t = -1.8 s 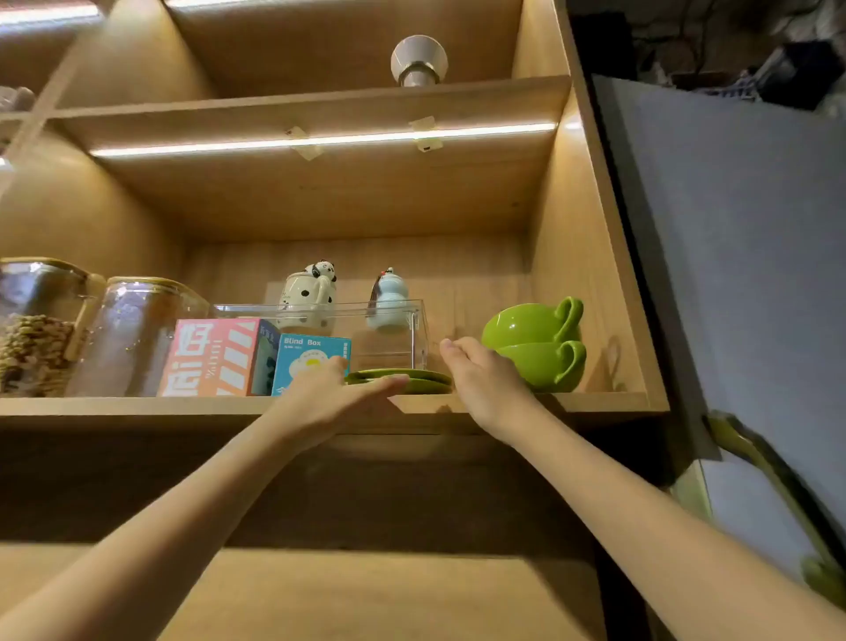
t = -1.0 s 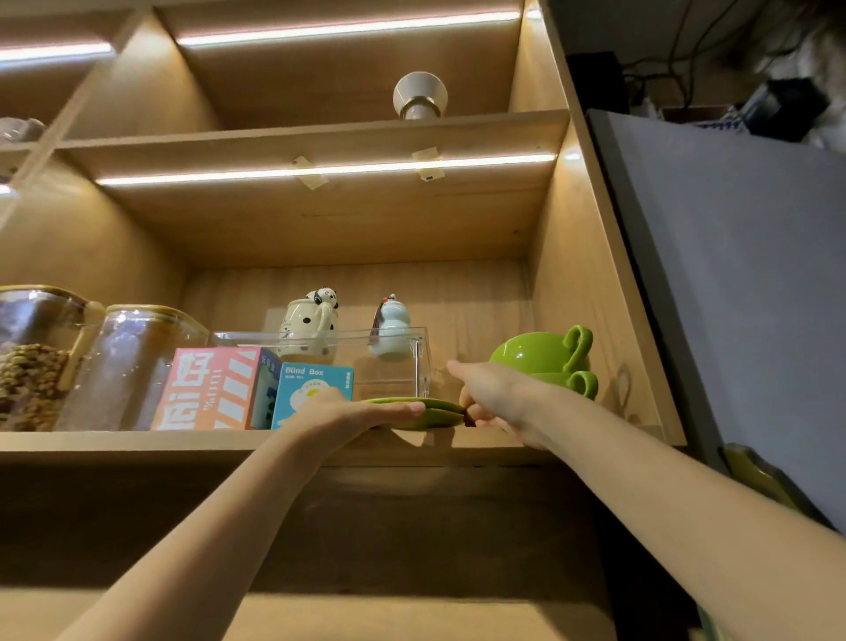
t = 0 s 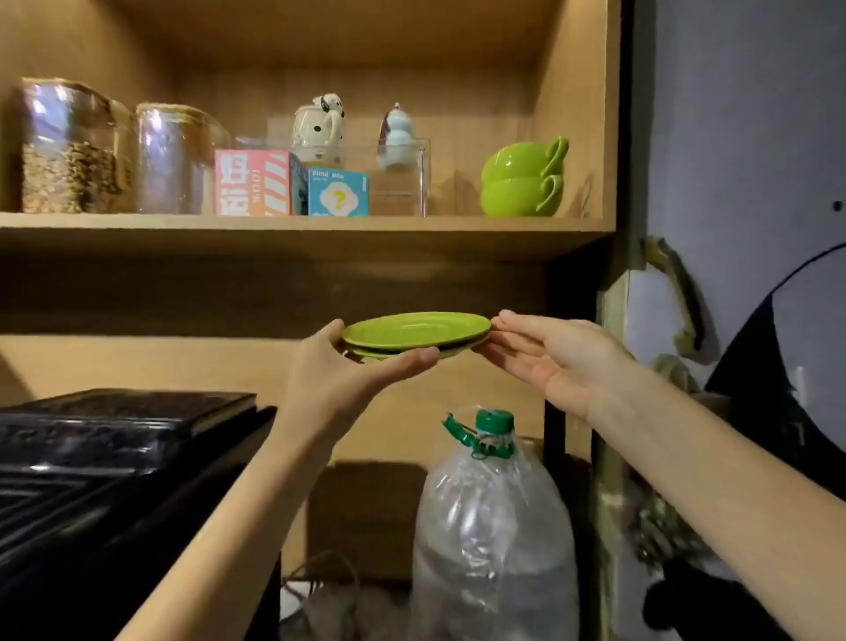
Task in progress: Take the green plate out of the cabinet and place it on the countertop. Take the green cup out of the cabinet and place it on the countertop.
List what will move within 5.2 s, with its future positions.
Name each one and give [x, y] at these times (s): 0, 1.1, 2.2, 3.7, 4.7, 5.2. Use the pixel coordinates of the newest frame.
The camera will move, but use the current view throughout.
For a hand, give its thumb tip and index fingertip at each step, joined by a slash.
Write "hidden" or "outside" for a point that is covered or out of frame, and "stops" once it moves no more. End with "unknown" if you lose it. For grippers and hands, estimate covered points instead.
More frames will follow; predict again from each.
green saucer: [416, 329] outside outside hidden hidden hidden
green cup: [521, 163] [521, 163] [521, 163] [521, 163] [529, 156] [537, 151]
green cup: [520, 197] hidden hidden [543, 188] [536, 192] [548, 199]
left hand: [437, 357]/[393, 318] outside outside [534, 184]/[509, 166] [535, 186]/[516, 206] [572, 177]/[517, 205]
right hand: [494, 324]/[486, 326] outside outside [567, 199]/[570, 158] [560, 220]/[544, 191] [596, 210]/[567, 203]

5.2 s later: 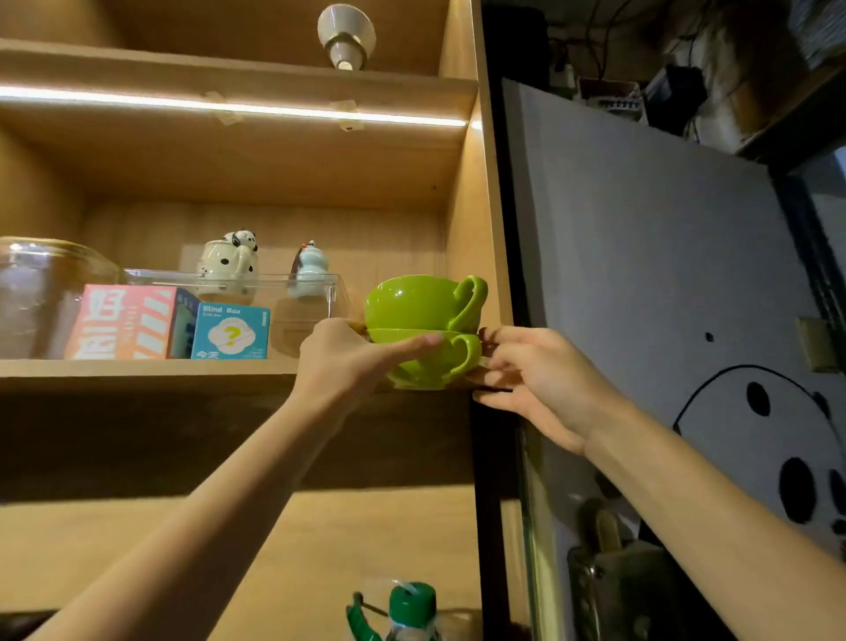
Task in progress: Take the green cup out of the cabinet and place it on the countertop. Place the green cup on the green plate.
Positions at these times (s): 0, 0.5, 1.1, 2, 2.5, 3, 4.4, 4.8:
green cup: [418, 304] outside outside outside outside stops
green cup: [423, 359] outside hidden hidden hidden hidden hidden hidden
left hand: [447, 337]/[406, 354] outside unknown
right hand: [483, 363]/[457, 352] outside outside outside outside outside unknown

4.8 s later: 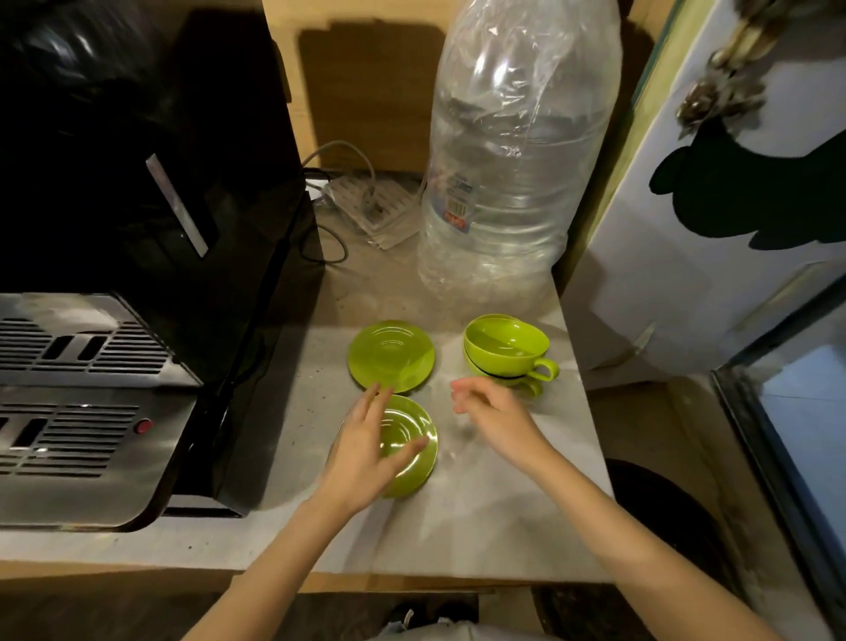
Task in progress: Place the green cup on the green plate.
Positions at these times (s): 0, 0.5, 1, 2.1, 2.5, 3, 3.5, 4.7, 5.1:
green cup: [505, 344] [506, 344] [506, 342] [391, 337] stops
green cup: [502, 377] [502, 377] [502, 377] [502, 377] [502, 377] [502, 377] [506, 344] [385, 417] [383, 438]
left hand: [435, 441]/[396, 382] [488, 328]/[484, 333] [485, 345]/[484, 339] [373, 354]/[351, 330] [374, 359]/[351, 333] [441, 340]/[442, 332] [476, 357]/[478, 346] [362, 452]/[344, 422] [360, 470]/[342, 445]
right hand: [457, 395]/[446, 383] [553, 339]/[549, 355] [545, 349]/[548, 362] [423, 357]/[422, 367] [425, 360]/[425, 369] [493, 330]/[484, 336] [526, 382]/[525, 388] [434, 453]/[429, 445] [430, 467]/[426, 463]

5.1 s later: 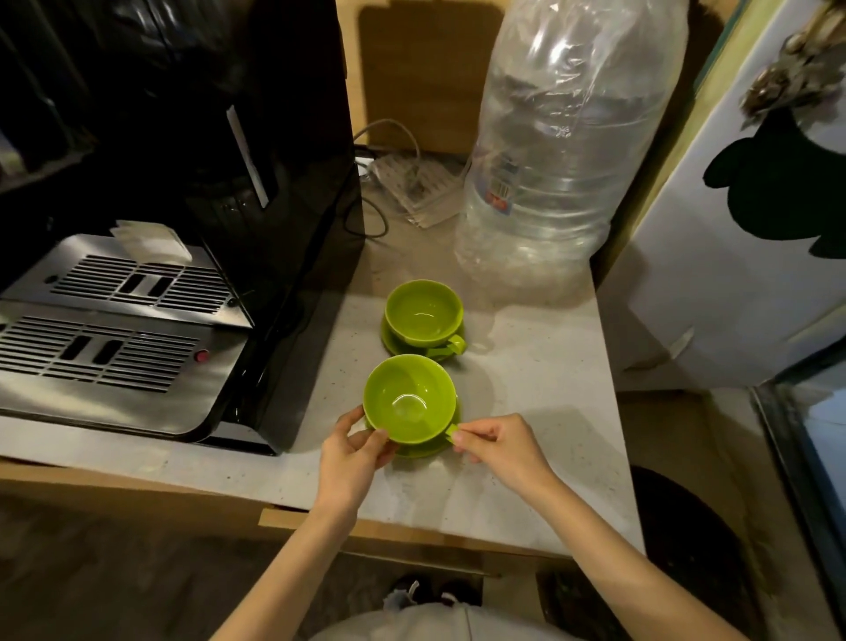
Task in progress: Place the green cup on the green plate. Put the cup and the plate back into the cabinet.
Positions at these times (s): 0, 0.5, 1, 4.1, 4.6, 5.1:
left hand: [385, 427]/[370, 403] [379, 413]/[369, 395] [379, 431]/[378, 433] unknown
right hand: [451, 433]/[448, 429] [455, 422]/[456, 422] [460, 416]/[454, 409] unknown

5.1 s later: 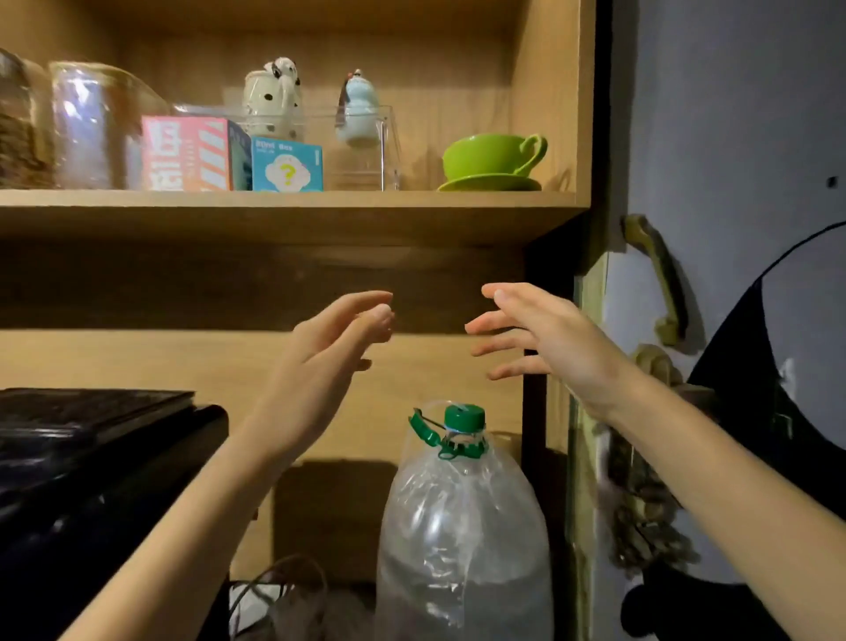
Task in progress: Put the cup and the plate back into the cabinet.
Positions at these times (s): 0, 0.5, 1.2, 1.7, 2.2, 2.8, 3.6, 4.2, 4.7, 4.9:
green saucer: hidden outside outside outside outside [353, 434] [373, 116] [366, 172] [368, 180] [366, 183]
green cup: hidden outside outside outside outside [361, 368] [366, 77] [361, 143] [362, 153] [362, 156]
left hand: [397, 302]/[406, 286] outside outside outside outside [310, 408]/[319, 424] [327, 123]/[329, 124] [332, 171]/[326, 170] [338, 173]/[326, 177] [317, 169]/[312, 179]
right hand: [494, 288]/[476, 289] outside outside outside outside [463, 403]/[440, 402] [430, 128]/[425, 134] [415, 179]/[414, 179] [405, 170]/[406, 195] [422, 164]/[412, 194]

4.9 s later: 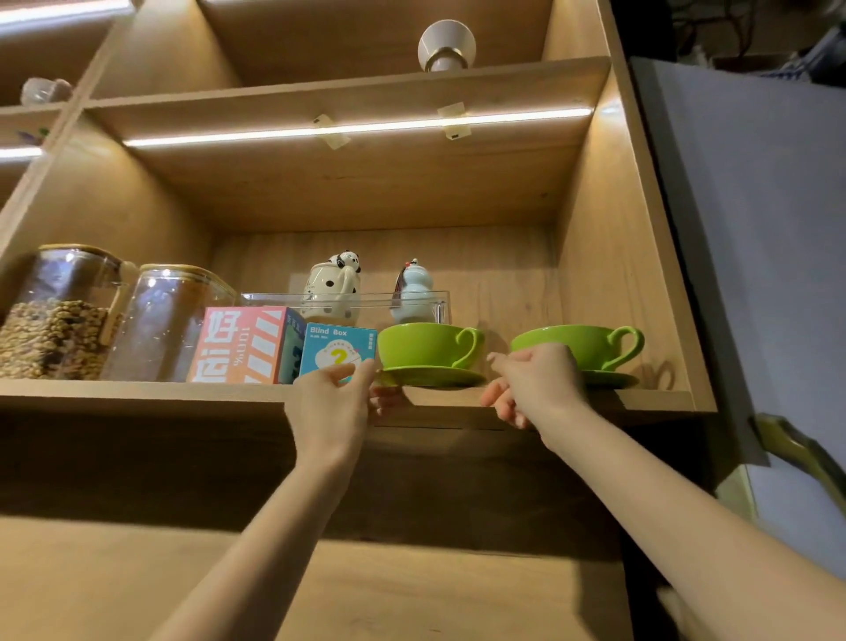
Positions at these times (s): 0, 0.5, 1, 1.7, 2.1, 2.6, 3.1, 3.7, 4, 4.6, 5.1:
green saucer: [428, 377] [426, 377] [421, 376] [419, 376] [421, 377] [420, 376] [409, 377] stops
left hand: [373, 361]/[366, 368] [415, 430]/[371, 340] [398, 416]/[369, 336] [446, 411]/[410, 331] [438, 426]/[410, 341] [414, 436]/[396, 346] [477, 450]/[461, 337] [542, 420]/[535, 368] [564, 424]/[554, 348] [573, 457]/[561, 344] [566, 466]/[554, 348]
right hand: [493, 354]/[482, 388] [448, 411]/[459, 347] [440, 408]/[447, 343] [441, 412]/[456, 350] [443, 411]/[456, 356] [459, 418]/[443, 361] [529, 439]/[527, 382] [576, 427]/[570, 346] [591, 421]/[592, 341] [614, 420]/[611, 347] [620, 418]/[611, 349]

